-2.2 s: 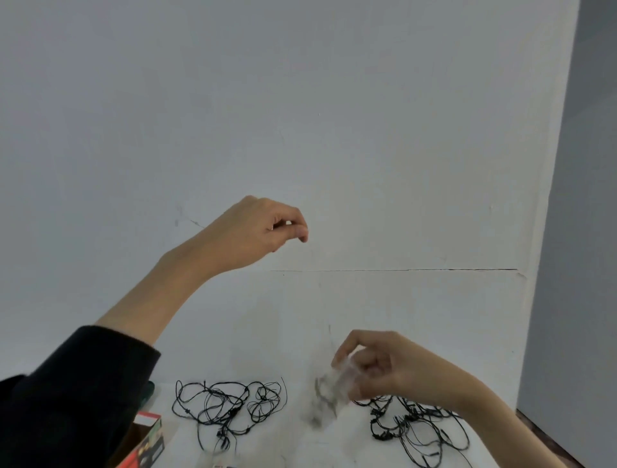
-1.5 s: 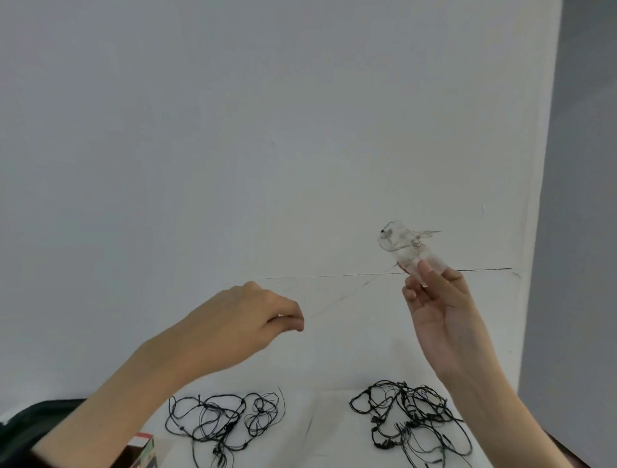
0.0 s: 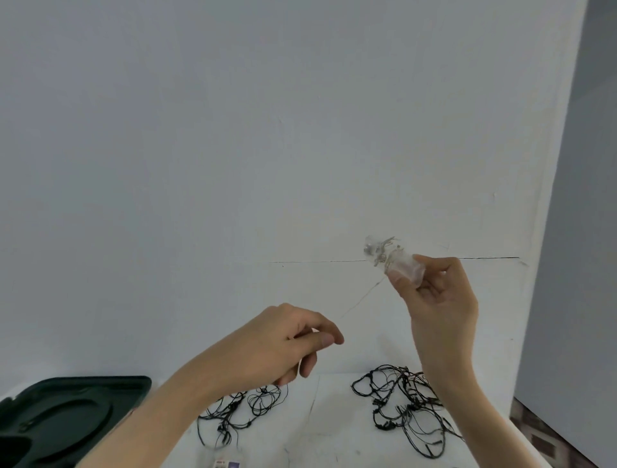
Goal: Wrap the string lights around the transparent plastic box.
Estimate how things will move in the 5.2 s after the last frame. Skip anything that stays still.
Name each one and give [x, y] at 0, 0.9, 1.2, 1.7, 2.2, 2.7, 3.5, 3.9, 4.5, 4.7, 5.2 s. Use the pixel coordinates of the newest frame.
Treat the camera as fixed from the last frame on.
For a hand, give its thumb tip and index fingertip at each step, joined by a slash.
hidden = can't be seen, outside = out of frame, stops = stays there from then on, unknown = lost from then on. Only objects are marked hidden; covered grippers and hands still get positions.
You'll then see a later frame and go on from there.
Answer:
clear plastic battery box with string lights: [395, 261] [413, 289] [418, 274] [443, 269] [455, 281] [400, 337] [397, 292] [397, 314] [406, 393] [412, 398] [428, 398]
left hand: [333, 330]/[349, 341] [319, 315]/[333, 328] [322, 339]/[335, 357] [327, 344]/[349, 348] [309, 325]/[328, 337] [299, 305]/[315, 318] [319, 357]/[343, 345] [332, 393]/[363, 374] [375, 451]/[367, 432] [372, 443]/[363, 436] [377, 434]/[381, 435]
right hand: [393, 272]/[415, 268] [431, 318]/[425, 297] [432, 293]/[443, 288] [448, 277]/[473, 277] [454, 283]/[478, 285] [402, 343]/[394, 332] [419, 306]/[410, 293] [417, 328]/[415, 310] [411, 418]/[429, 397] [424, 423]/[439, 399] [447, 417]/[449, 400]

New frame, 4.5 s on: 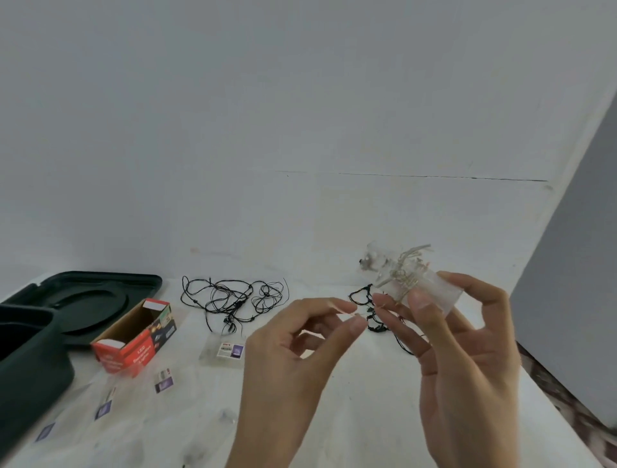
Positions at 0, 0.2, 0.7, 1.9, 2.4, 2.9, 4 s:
clear plastic battery box with string lights: [412, 279] [418, 284] [433, 288] [368, 350] [367, 346] [362, 325] [333, 343]
left hand: [373, 327]/[366, 310] [370, 319]/[361, 315] [375, 316]/[380, 316] [374, 325]/[376, 315] [363, 305]/[366, 309] [361, 339]/[363, 319] [340, 355]/[338, 357]
right hand: [413, 301]/[437, 283] [427, 306]/[447, 286] [451, 305]/[455, 291] [403, 362]/[382, 299] [403, 351]/[369, 334] [386, 332]/[357, 321] [320, 359]/[328, 335]

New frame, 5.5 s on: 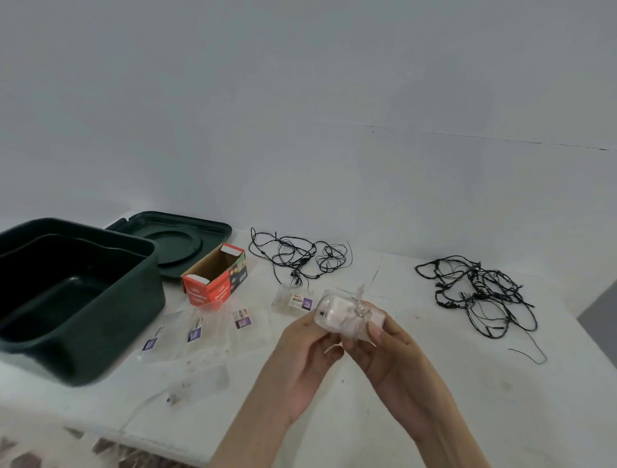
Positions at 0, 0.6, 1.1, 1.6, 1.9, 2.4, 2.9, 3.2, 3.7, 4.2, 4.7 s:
clear plastic battery box with string lights: [349, 317] [311, 324] [291, 321] [324, 325] [341, 296] [367, 275] [378, 287] [375, 296] [360, 307] [347, 319] [352, 322]
small clear plastic bag with purple label: [247, 325] [247, 325] [247, 325] [247, 325] [287, 298] [332, 299] [352, 298] [347, 298] [347, 304] [350, 310] [355, 315]
left hand: [350, 322]/[362, 312] [313, 327]/[317, 323] [287, 322]/[285, 329] [260, 341]/[256, 287] [309, 325]/[286, 257] [353, 336]/[334, 262] [380, 341]/[364, 250] [346, 270]/[334, 235] [338, 277]/[329, 246] [340, 281]/[335, 247] [378, 287]/[347, 252]
right hand: [368, 337]/[343, 310] [325, 323]/[315, 305] [287, 335]/[291, 324] [328, 335]/[324, 321] [346, 306]/[342, 296] [358, 285]/[371, 269] [375, 293]/[380, 279] [382, 306]/[374, 279] [381, 309]/[358, 308] [377, 319]/[358, 308] [392, 323]/[367, 308]

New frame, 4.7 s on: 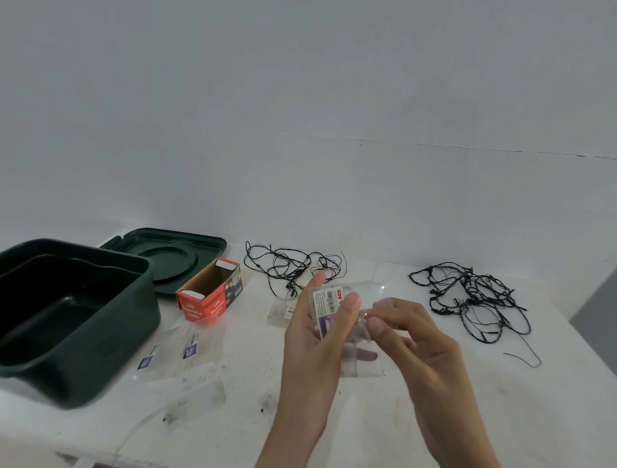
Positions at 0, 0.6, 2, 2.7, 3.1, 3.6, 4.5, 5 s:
clear plastic battery box with string lights: [342, 333] [344, 333] [326, 319] [324, 320] [323, 321] [313, 321] [309, 320] [319, 333]
small clear plastic bag with purple label: [344, 326] [343, 323] [328, 314] [325, 314] [324, 314] [315, 317] [306, 313] [317, 333]
left hand: [366, 298]/[336, 264] [350, 294]/[352, 279] [336, 281]/[317, 266] [338, 282]/[318, 264] [347, 289]/[315, 264] [339, 288]/[305, 267] [319, 273]/[308, 263] [326, 362]/[316, 286]
right hand: [378, 334]/[357, 318] [360, 341]/[345, 322] [381, 338]/[345, 316] [370, 322]/[364, 292] [375, 324]/[365, 294] [355, 348]/[335, 295] [342, 315]/[325, 284] [339, 358]/[326, 266]

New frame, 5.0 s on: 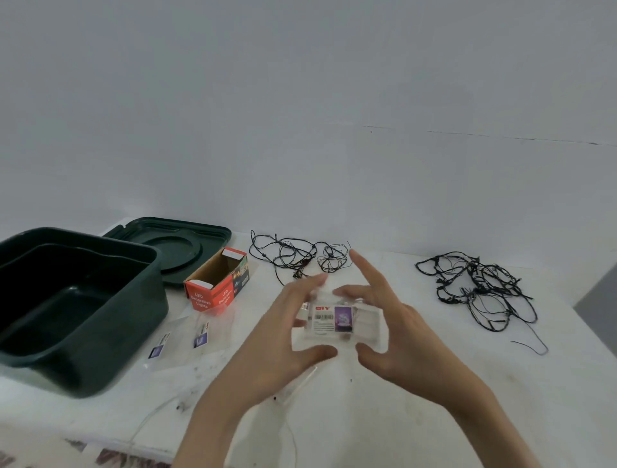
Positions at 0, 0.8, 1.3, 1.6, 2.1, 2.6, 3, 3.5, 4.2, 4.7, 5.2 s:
clear plastic battery box with string lights: [339, 321] [345, 296] [342, 302] stops
clear plastic battery box with string lights: [297, 384] [297, 384] [302, 364] [323, 353] [376, 366] hidden outside hidden [457, 321] [472, 284] [464, 323]
small clear plastic bag with purple label: [337, 321] [345, 295] [343, 301] stops
left hand: [346, 350]/[335, 274] [318, 361]/[308, 317] [305, 387]/[293, 347] [324, 377]/[317, 346] [350, 374]/[340, 332] [353, 314]/[366, 305] [437, 328]/[426, 328] [421, 335]/[433, 324] [384, 406]/[382, 378] [344, 421]/[354, 424] [322, 358]/[334, 365]
right hand: [358, 347]/[347, 254] [345, 312]/[350, 283] [338, 323]/[352, 291] [321, 338]/[319, 323] [365, 344]/[354, 343] [447, 303]/[423, 298] [446, 299]/[429, 289] [475, 339]/[462, 324] [428, 292]/[440, 287] [457, 277]/[470, 269] [445, 297]/[441, 292]

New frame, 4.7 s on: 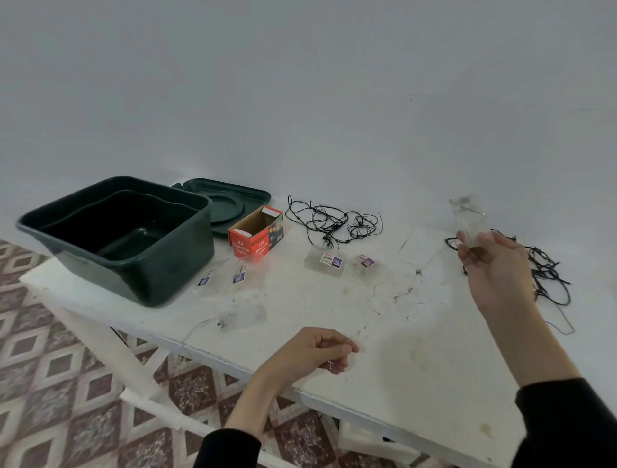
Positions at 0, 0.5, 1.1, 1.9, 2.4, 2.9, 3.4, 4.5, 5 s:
clear plastic battery box with string lights: [470, 222] [449, 251] [442, 232] [396, 240] [413, 189] [388, 227] [388, 234] [312, 233] [307, 239]
left hand: [351, 347]/[360, 351] [336, 287]/[346, 292] [335, 274]/[341, 280] [384, 195]/[382, 204] [396, 245]/[404, 242] [381, 223]/[374, 231] [390, 228]/[384, 229] [315, 239]/[324, 238] [242, 291]/[222, 252]
right hand: [476, 239]/[491, 233] [462, 258]/[458, 253] [456, 261]/[456, 243] [410, 254]/[409, 242] [427, 205]/[427, 207] [387, 237]/[385, 222] [399, 235]/[388, 226] [316, 245]/[311, 233] [316, 244]/[309, 247]

